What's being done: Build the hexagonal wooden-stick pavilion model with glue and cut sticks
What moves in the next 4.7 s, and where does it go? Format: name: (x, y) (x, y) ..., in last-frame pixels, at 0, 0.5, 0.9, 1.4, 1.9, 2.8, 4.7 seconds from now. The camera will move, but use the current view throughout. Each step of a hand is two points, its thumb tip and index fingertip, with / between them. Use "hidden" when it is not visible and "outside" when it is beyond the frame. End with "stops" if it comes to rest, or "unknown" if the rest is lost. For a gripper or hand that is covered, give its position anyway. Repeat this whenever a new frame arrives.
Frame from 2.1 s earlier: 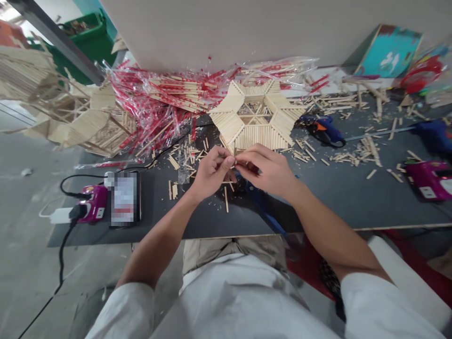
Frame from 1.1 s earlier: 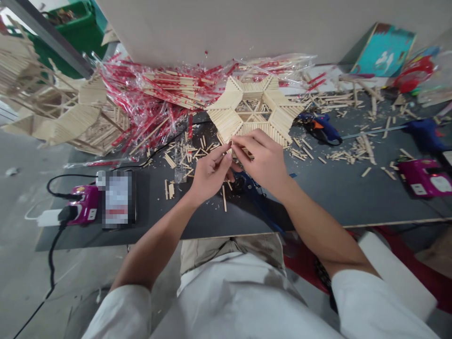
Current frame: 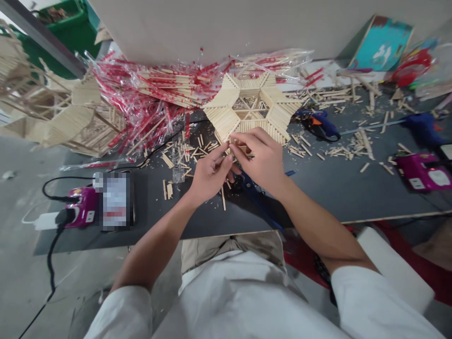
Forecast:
blue hot glue gun with orange trigger: (320, 124) (320, 124) (320, 124) (320, 124) (320, 124) (320, 124) (382, 84)
short wooden stick: (229, 146) (229, 147) (228, 146) (228, 147) (227, 147) (232, 157) (216, 146)
left hand: (233, 157)/(232, 140) (233, 158)/(233, 141) (234, 158)/(235, 142) (234, 157)/(236, 141) (235, 156)/(236, 143) (231, 157)/(228, 160) (221, 147)/(218, 148)
right hand: (236, 145)/(229, 140) (238, 146)/(230, 140) (235, 145)/(228, 140) (234, 144)/(228, 139) (233, 146)/(227, 141) (240, 155)/(237, 150) (366, 97)/(349, 104)

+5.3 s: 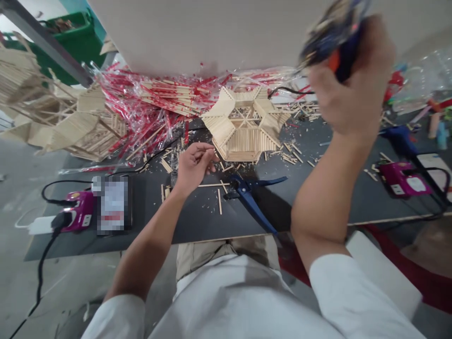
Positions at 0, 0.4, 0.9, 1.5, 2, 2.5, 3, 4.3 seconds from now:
blue hot glue gun with orange trigger: (338, 38) (271, 95) (252, 104) (248, 104) (246, 106) (247, 104) (246, 104) (249, 99)
short wooden stick: (211, 151) (218, 156) (216, 155) (222, 152) (221, 155) (220, 153) stops
left hand: (215, 150)/(211, 150) (220, 158)/(219, 157) (217, 158)/(218, 153) (223, 162)/(221, 157) (223, 161)/(221, 156) (221, 160)/(219, 153) stops
right hand: (305, 72)/(327, 59) (268, 120)/(285, 104) (263, 119)/(269, 111) (258, 120)/(266, 113) (255, 121)/(264, 116) (256, 120)/(264, 113) (255, 121)/(265, 113) (252, 116)/(257, 107)

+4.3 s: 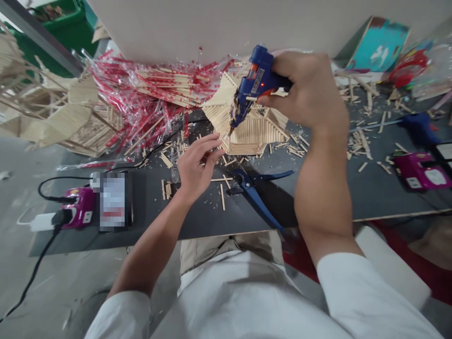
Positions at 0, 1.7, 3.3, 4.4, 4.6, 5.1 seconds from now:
blue hot glue gun with orange trigger: (256, 82) (312, 121) stops
short wooden stick: (221, 143) (223, 148) (223, 153) (231, 151) (229, 144) (228, 141)
left hand: (222, 153)/(222, 145) (223, 150)/(216, 145) (226, 150)/(224, 158) (229, 153)/(229, 158) (224, 154)/(226, 150) (223, 157)/(226, 149)
right hand: (259, 102)/(265, 92) (328, 102)/(344, 103) (222, 162)/(217, 158) (235, 152)/(235, 152) (234, 142)/(233, 140) (229, 143)/(229, 138)

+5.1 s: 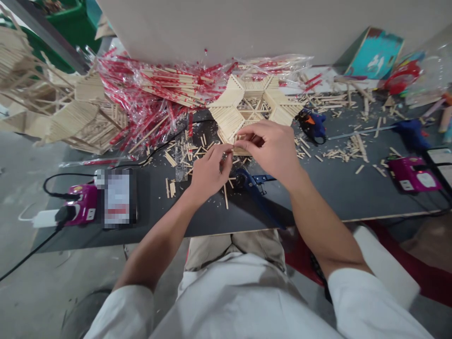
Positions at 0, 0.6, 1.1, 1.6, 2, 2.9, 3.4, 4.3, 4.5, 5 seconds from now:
left hand: (228, 157)/(232, 149) (233, 150)/(228, 139) (237, 144)/(228, 141) (235, 142)/(228, 142) (235, 142)/(228, 141) (238, 145)/(228, 142) (224, 149)/(221, 148) (237, 166)/(234, 162) (233, 165)/(231, 162) (232, 167)/(232, 159)
right hand: (236, 143)/(236, 139) (236, 131)/(242, 131) (234, 134)/(241, 133) (235, 135)/(240, 134) (235, 135)/(240, 134) (328, 95)/(310, 108) (316, 103)/(310, 110) (316, 101)/(306, 111) (308, 103)/(300, 107) (300, 105)/(303, 104)

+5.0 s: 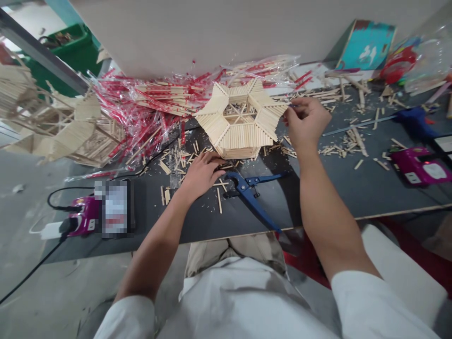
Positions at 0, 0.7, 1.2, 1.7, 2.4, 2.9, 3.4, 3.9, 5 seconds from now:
short wooden stick: hidden hidden hidden (221, 155) (220, 150) (218, 147) (214, 144) stops
left hand: (224, 171)/(224, 163) (211, 163)/(216, 156) (213, 162)/(216, 164) (219, 160)/(220, 156) (218, 155)/(217, 154) (216, 150)/(213, 149) stops
right hand: (285, 105)/(290, 104) (284, 110)/(283, 106) (288, 111)/(286, 108) (295, 83)/(292, 86) (230, 138)/(217, 138) (225, 145)/(215, 141) (218, 136)/(214, 139) (215, 139)/(213, 140) (218, 141)/(214, 146)

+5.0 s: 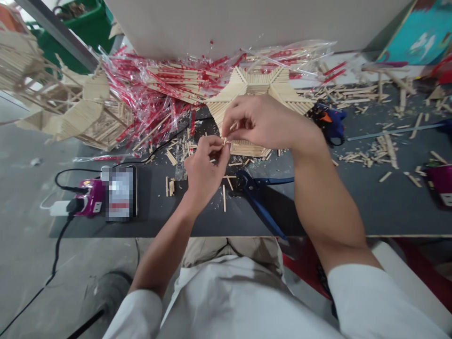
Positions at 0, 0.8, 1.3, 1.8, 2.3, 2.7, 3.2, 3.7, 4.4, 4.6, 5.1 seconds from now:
short wooden stick: (225, 140) (225, 138) (225, 137) (225, 135) (224, 136) (239, 169) (241, 169) (243, 169) (245, 172) stops
left hand: (227, 147)/(222, 145) (226, 147)/(229, 153) (227, 146)/(227, 149) (226, 146)/(225, 151) (227, 145)/(225, 152) (237, 171)/(238, 171) (241, 172)/(244, 171) (241, 174)/(242, 179) (242, 175)/(245, 177) (242, 175)/(245, 178) (243, 178)/(249, 172)
right hand: (231, 136)/(226, 141) (231, 129)/(224, 137) (236, 128)/(225, 136) (238, 127)/(227, 137) (235, 132)/(227, 137) (268, 127)/(250, 136) (248, 171)/(246, 171) (245, 174)/(249, 175) (248, 175)/(249, 177) (248, 176)/(249, 177) (253, 175)/(254, 177)

